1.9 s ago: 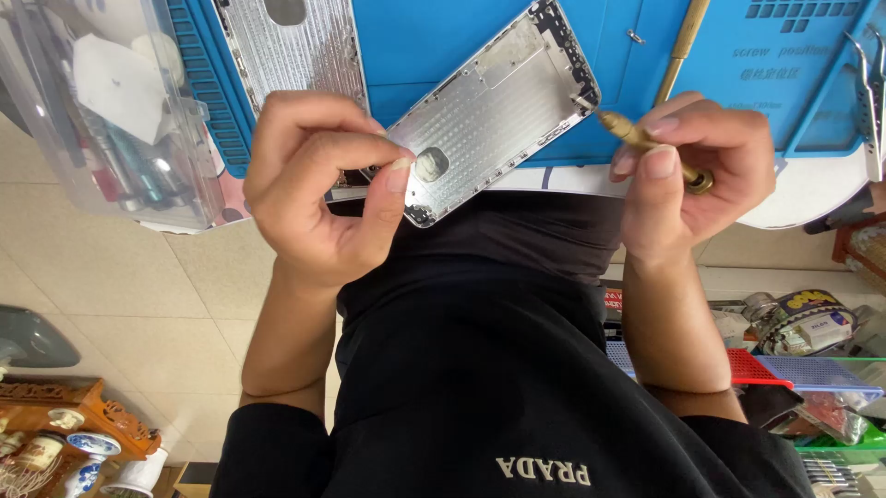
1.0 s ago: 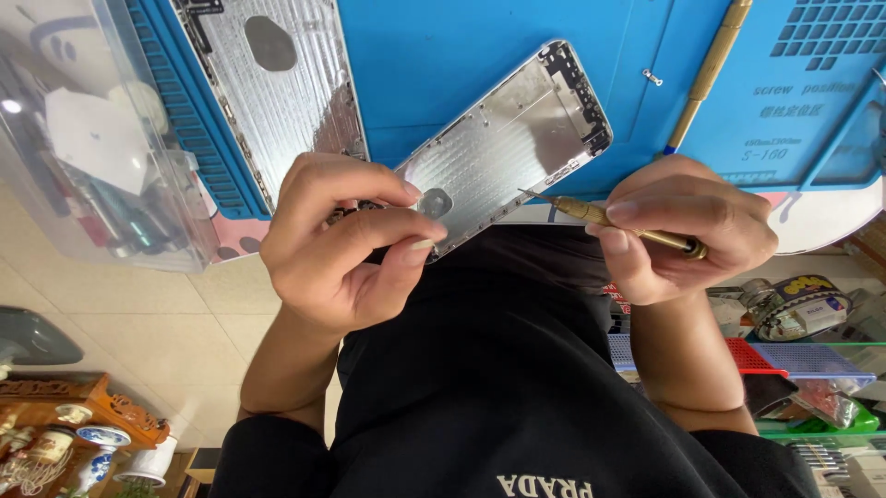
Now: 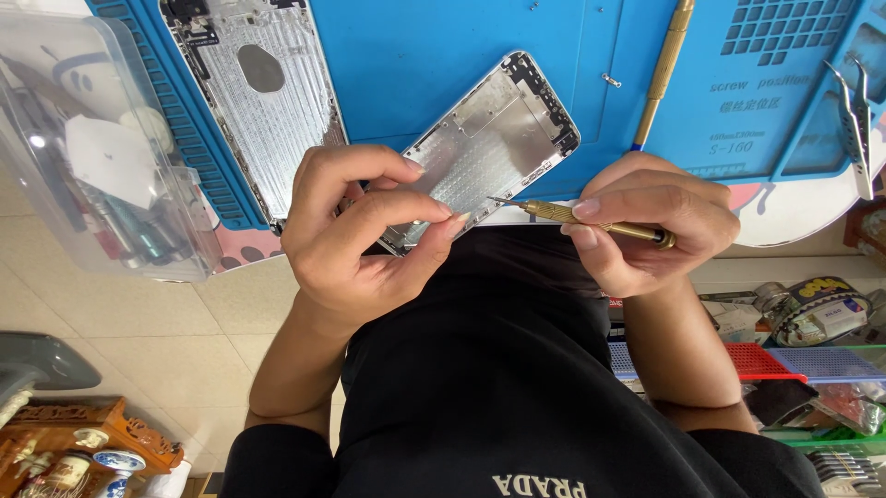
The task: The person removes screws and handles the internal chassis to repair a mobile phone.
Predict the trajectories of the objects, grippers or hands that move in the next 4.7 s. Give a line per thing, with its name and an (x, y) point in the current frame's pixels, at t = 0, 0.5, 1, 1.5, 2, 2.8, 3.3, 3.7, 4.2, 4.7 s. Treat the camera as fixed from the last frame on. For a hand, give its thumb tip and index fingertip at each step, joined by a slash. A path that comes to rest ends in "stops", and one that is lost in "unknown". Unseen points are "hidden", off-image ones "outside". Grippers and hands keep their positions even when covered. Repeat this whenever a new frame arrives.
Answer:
brass screwdriver with black band: (587, 219) (592, 221) (592, 221) (586, 232) (591, 237) (614, 241) stops
left hand: (458, 211)/(437, 205) (452, 207)/(439, 201) (459, 212)/(438, 206) (456, 216)/(441, 205) (467, 217)/(448, 215) (494, 245)/(474, 227) (503, 258)/(481, 235) (500, 255)/(483, 230) stops
right hand: (580, 212)/(594, 201) (581, 215)/(597, 205) (580, 212)/(597, 202) (582, 224)/(593, 214) (581, 236)/(592, 220) (627, 270)/(609, 228) (612, 274)/(601, 235) (608, 269)/(601, 231) stops

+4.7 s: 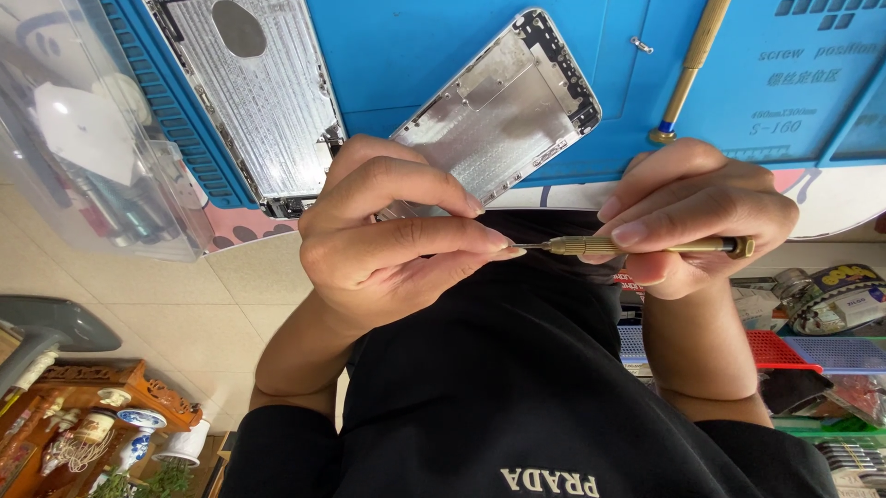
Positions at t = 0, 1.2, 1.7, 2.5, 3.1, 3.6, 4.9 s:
silver phone back housing: (485, 126) (482, 144) (485, 137) (490, 143) (494, 141) (493, 140) (471, 145)
brass screwdriver with black band: (634, 245) (603, 201) (555, 168) (542, 160) (541, 158) (540, 156) (614, 113)
left hand: (515, 256)/(497, 231) (410, 142)/(402, 127) (403, 123)/(404, 102) (398, 129)/(412, 102) (405, 131)/(420, 104) (403, 131)/(422, 105) (396, 139)/(409, 113)
right hand: (634, 274)/(621, 229) (587, 194)/(612, 176) (559, 159)/(555, 146) (559, 168)/(542, 141) (552, 159)/(537, 147) (551, 157)/(537, 146) (576, 150)/(573, 131)

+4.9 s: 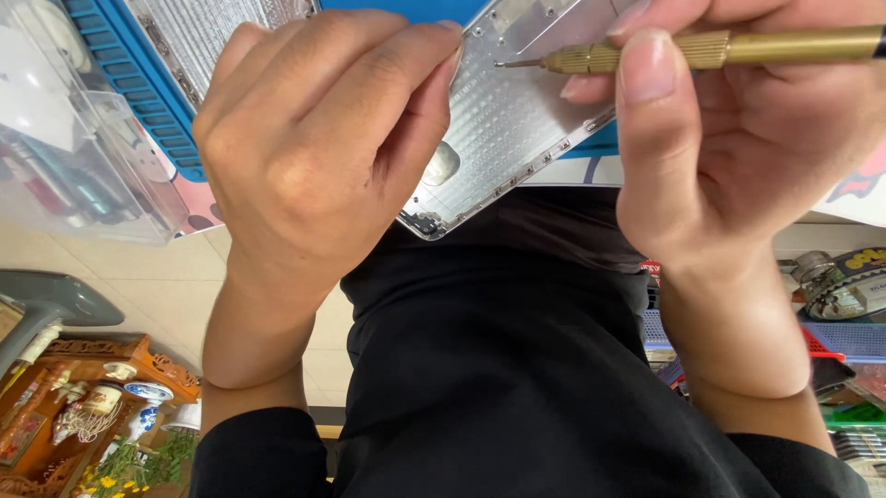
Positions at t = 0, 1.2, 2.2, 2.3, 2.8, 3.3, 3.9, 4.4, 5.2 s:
silver phone back housing: (515, 91) (502, 80) (510, 82) (510, 81) (505, 82) (496, 86) (495, 101) (499, 97) (507, 93)
brass screwdriver with black band: (706, 51) (664, 44) (663, 61) (669, 59) (663, 55) (640, 81) (647, 91) (635, 102) (605, 134)
right hand: (647, 103)/(643, 77) (617, 35)/(607, 23) (618, 47)/(605, 23) (612, 45)/(600, 22) (618, 59)/(605, 29) (588, 60)/(587, 38) (602, 83)/(596, 57) (584, 89)/(596, 55) (585, 113)/(571, 87)

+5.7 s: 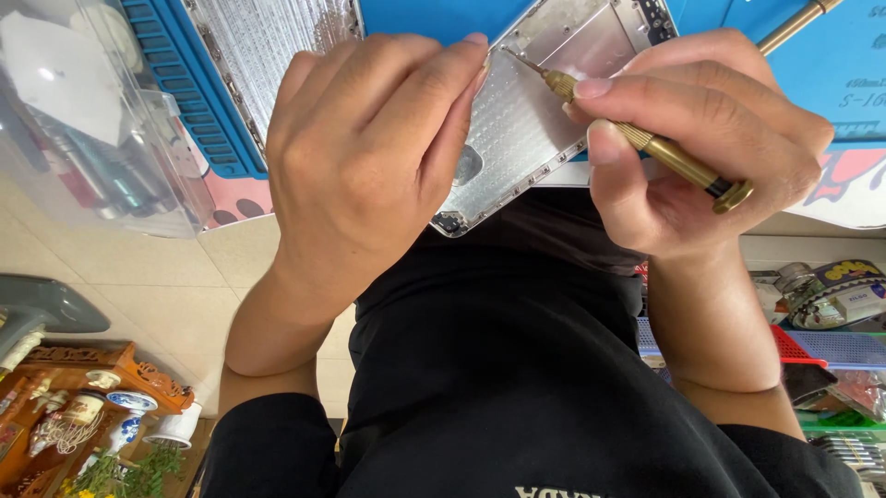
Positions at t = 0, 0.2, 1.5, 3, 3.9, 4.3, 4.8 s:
silver phone back housing: (529, 94) (529, 98) (538, 110) (538, 110) (537, 107) (537, 107) (543, 88)
brass screwdriver with black band: (630, 131) (629, 130) (670, 184) (675, 187) (691, 169) (645, 155) (611, 138)
left hand: (457, 91)/(467, 59) (454, 95)/(465, 63) (518, 151)/(514, 127) (529, 153)/(507, 144) (458, 92)/(459, 93) (467, 79)/(458, 85) (454, 79)/(455, 69)
right hand: (603, 117)/(600, 94) (603, 119)/(600, 93) (631, 175)/(627, 140) (631, 174)/(630, 150) (653, 160)/(654, 134) (613, 134)/(648, 117) (593, 117)/(619, 105)

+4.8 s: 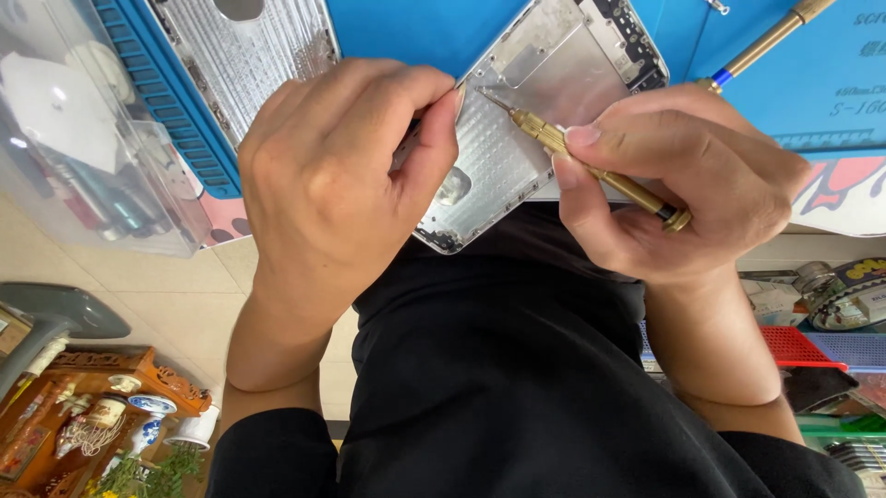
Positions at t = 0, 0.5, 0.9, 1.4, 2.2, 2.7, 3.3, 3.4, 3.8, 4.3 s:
silver phone back housing: (515, 116) (524, 92) (524, 93) (523, 95) (522, 97) (518, 128) (512, 145) (514, 150) (478, 193) (408, 230)
brass screwdriver with black band: (587, 160) (587, 154) (589, 151) (587, 151) (585, 152) (580, 150) (571, 162) (575, 168) (533, 235) (414, 321)
left hand: (431, 109)/(428, 101) (443, 92)/(437, 88) (441, 97)/(437, 88) (443, 96)/(440, 88) (445, 93)/(439, 92) (459, 100)/(440, 97) (436, 117)/(429, 117) (433, 122)/(428, 118) (389, 155)/(387, 151) (331, 202)/(349, 186)
right hand: (570, 140)/(592, 129) (575, 139)/(599, 132) (573, 130)/(601, 133) (572, 140)/(597, 132) (572, 141)/(597, 133) (570, 137)/(599, 136) (566, 156)/(587, 166) (562, 162)/(589, 172) (528, 226)/(534, 247) (432, 317)/(411, 337)

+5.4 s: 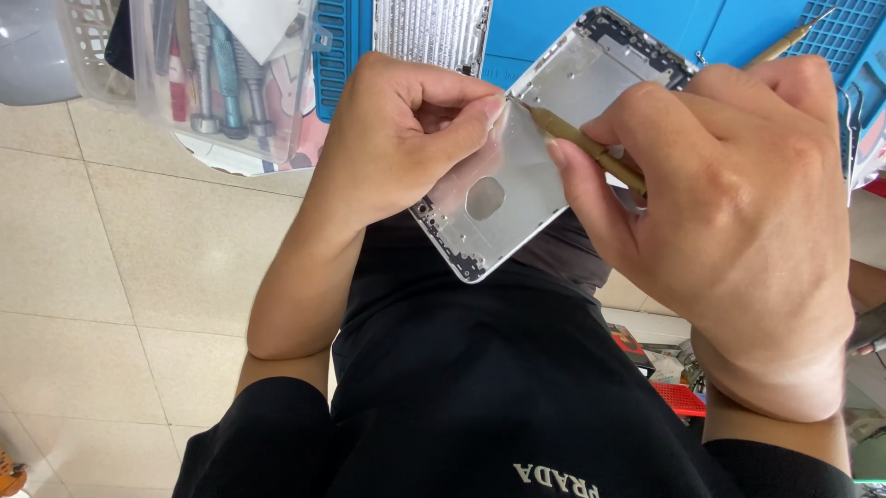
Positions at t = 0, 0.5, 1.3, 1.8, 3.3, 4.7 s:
silver phone back housing: (537, 142) (543, 143) (541, 144) (549, 132) (502, 97) (482, 57)
brass screwdriver with black band: (588, 148) (593, 148) (582, 151) (591, 138) (791, 109) (679, 195)
left hand: (491, 104)/(498, 104) (498, 105)/(507, 106) (496, 107)/(506, 108) (500, 99)/(510, 101) (438, 72)/(436, 62) (544, 226)/(526, 166)
right hand: (571, 161)/(615, 160) (572, 155)/(618, 151) (557, 151)/(586, 140) (566, 137)/(603, 139) (800, 102)/(797, 99) (726, 195)/(670, 189)

